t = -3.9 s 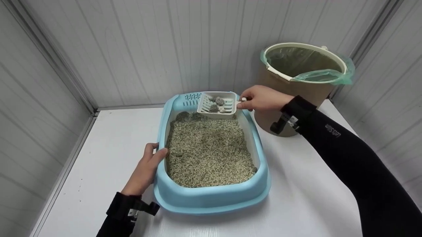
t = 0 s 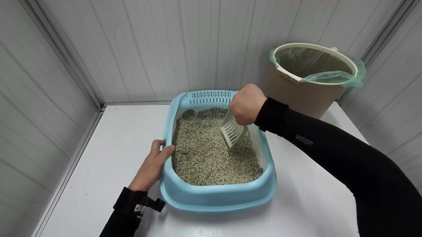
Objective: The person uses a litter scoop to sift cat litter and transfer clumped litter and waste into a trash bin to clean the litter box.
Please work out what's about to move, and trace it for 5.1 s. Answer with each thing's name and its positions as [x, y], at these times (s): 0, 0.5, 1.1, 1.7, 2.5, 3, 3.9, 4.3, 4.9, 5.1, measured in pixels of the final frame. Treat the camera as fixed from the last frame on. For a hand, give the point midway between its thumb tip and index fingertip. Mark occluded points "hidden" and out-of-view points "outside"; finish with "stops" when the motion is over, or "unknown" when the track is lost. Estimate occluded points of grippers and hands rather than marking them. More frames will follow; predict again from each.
white slotted litter scoop: hidden [227, 137] [218, 138] [217, 139] [200, 149] [197, 155] [191, 145] [195, 136] [205, 115] [207, 112]

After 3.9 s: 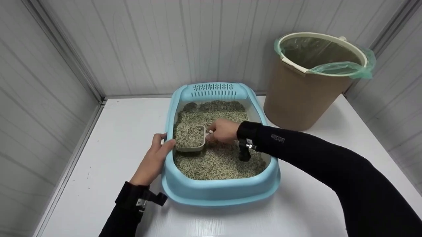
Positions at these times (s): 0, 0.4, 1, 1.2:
white slotted litter scoop: [193, 139] [196, 129] [206, 108] [209, 105]
right hand: [210, 136] [216, 129] [226, 116] [229, 113]

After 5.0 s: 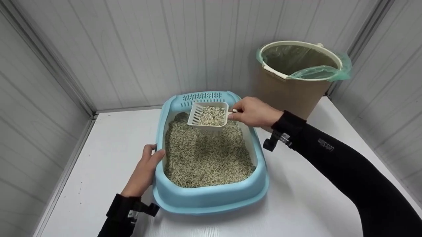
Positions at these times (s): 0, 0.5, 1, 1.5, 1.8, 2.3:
white slotted litter scoop: [210, 115] [213, 109] [212, 111] [211, 118] [213, 115] [219, 109]
right hand: [231, 114] [232, 115] [230, 117] [230, 118] [232, 118] [242, 109]

